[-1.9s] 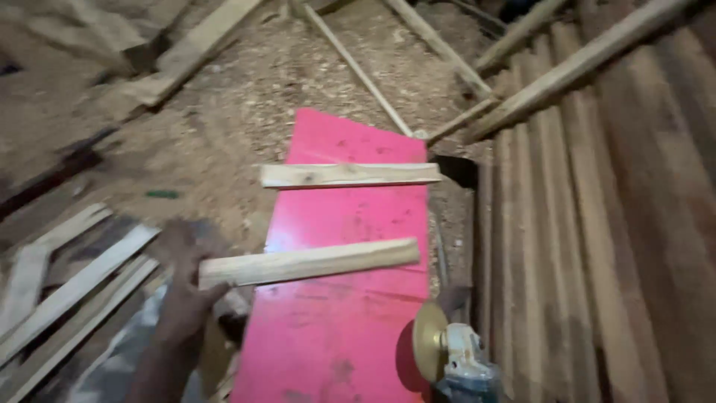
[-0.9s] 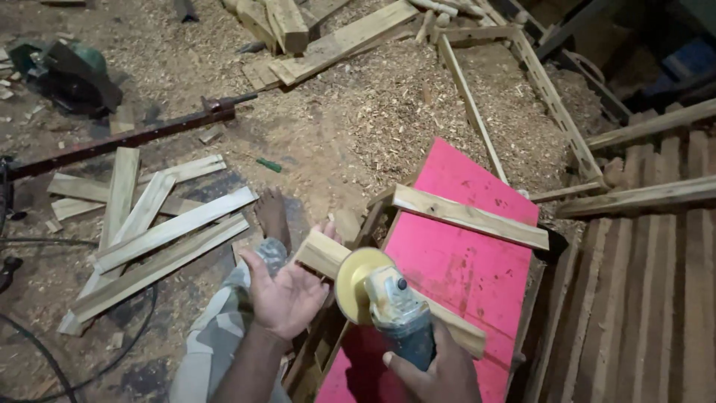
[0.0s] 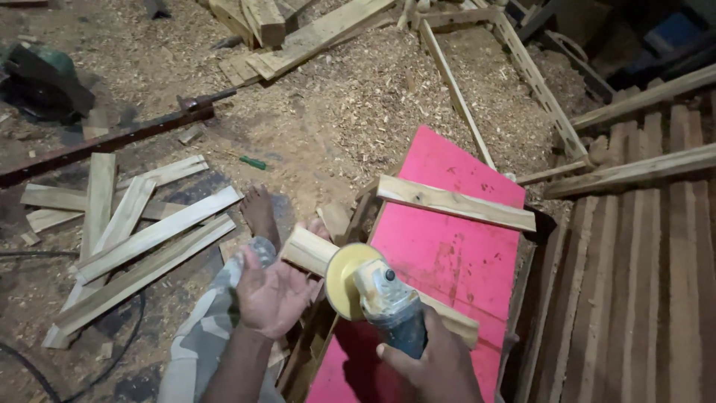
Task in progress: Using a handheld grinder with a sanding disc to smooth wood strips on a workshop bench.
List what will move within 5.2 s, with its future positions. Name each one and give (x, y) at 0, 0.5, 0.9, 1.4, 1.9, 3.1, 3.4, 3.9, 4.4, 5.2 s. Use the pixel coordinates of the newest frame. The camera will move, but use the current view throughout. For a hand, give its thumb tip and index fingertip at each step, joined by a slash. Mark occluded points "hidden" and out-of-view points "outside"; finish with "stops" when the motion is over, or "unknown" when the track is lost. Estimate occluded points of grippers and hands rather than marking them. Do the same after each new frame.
angle grinder with yellow sanding disc: (383, 300) (416, 326) (451, 345) (501, 368) (550, 390) (412, 319) (376, 293) (349, 285) (403, 324) (501, 381)
plain pale wood strip: (380, 288) (380, 290) (372, 295) (367, 295) (366, 295) (379, 287) (378, 285) (381, 289) (376, 287) (357, 290)
left hand: (240, 246)/(308, 224) (290, 252)/(299, 230) (289, 255)/(292, 236) (290, 255)/(293, 240) (292, 258)/(293, 241) (224, 254)/(304, 229) (220, 252)/(310, 226) (218, 253)/(310, 228) (296, 256)/(300, 230) (292, 260)/(293, 242)
right hand: (382, 350)/(408, 297) (413, 374)/(448, 330) (445, 391)/(477, 355) outside/(521, 388) outside (409, 367)/(446, 320) (378, 346)/(411, 288) (351, 339)/(382, 281) (400, 374)/(441, 324) outside/(525, 395)

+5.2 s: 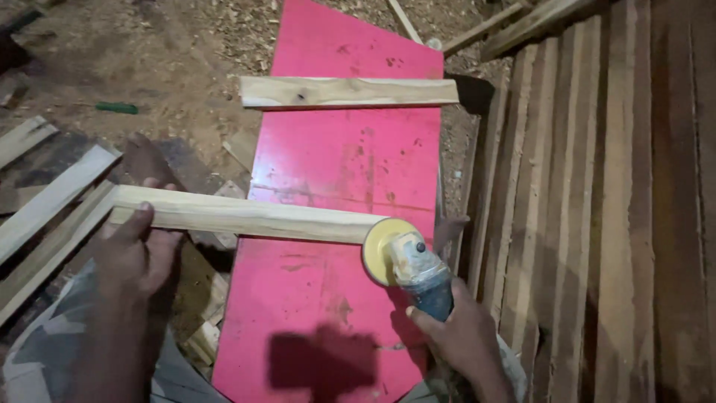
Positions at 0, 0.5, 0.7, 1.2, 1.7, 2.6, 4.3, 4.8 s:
angle grinder with yellow sanding disc: (415, 266) (473, 268) (428, 258) (178, 214) (325, 241) (450, 265) (458, 285) (378, 248)
plain pale wood strip: (252, 218) (259, 213) (258, 207) (278, 224) (273, 212) (254, 226) (263, 224) (268, 207)
left hand: (148, 208)/(145, 187) (151, 210)/(149, 180) (153, 206)/(144, 183) (150, 204)/(152, 178) (153, 207)/(150, 184) (94, 216)/(116, 208) (104, 203)/(126, 209) (174, 189)/(190, 179)
right hand: (409, 311)/(441, 272) (459, 308)/(488, 290) (421, 306)/(455, 282) (188, 288)/(235, 206) (324, 299)/(371, 237) (439, 310)/(472, 283) (448, 327)/(479, 303) unknown

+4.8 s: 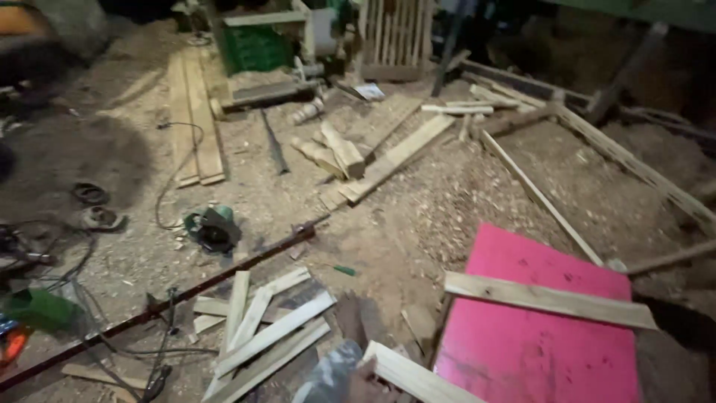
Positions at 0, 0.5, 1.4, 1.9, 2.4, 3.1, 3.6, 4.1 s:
angle grinder with yellow sanding disc: outside (458, 393) outside outside outside outside outside outside
plain pale wood strip: (427, 384) outside (429, 397) (428, 400) outside outside outside outside
left hand: (358, 343)/(371, 337) (376, 355)/(385, 341) (352, 360)/(358, 342) (335, 356)/(345, 349) (342, 332)/(354, 346) (343, 329)/(351, 344) (325, 339)/(329, 361) (386, 381)/(384, 363)

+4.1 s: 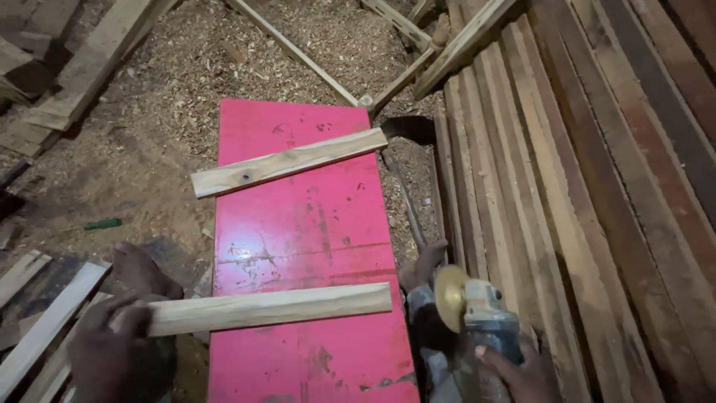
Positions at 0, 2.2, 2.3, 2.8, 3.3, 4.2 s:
angle grinder with yellow sanding disc: (481, 315) hidden (274, 309) (207, 316) (205, 315) (282, 319)
plain pale wood strip: (257, 309) outside stops
wood strip with dark knot: (291, 162) (162, 322) (157, 322) (152, 323) (150, 325) (167, 320)
left hand: (165, 320)/(156, 305) (7, 357)/(80, 303) outside/(84, 305) outside/(103, 298) outside/(101, 299) (41, 352)/(97, 303)

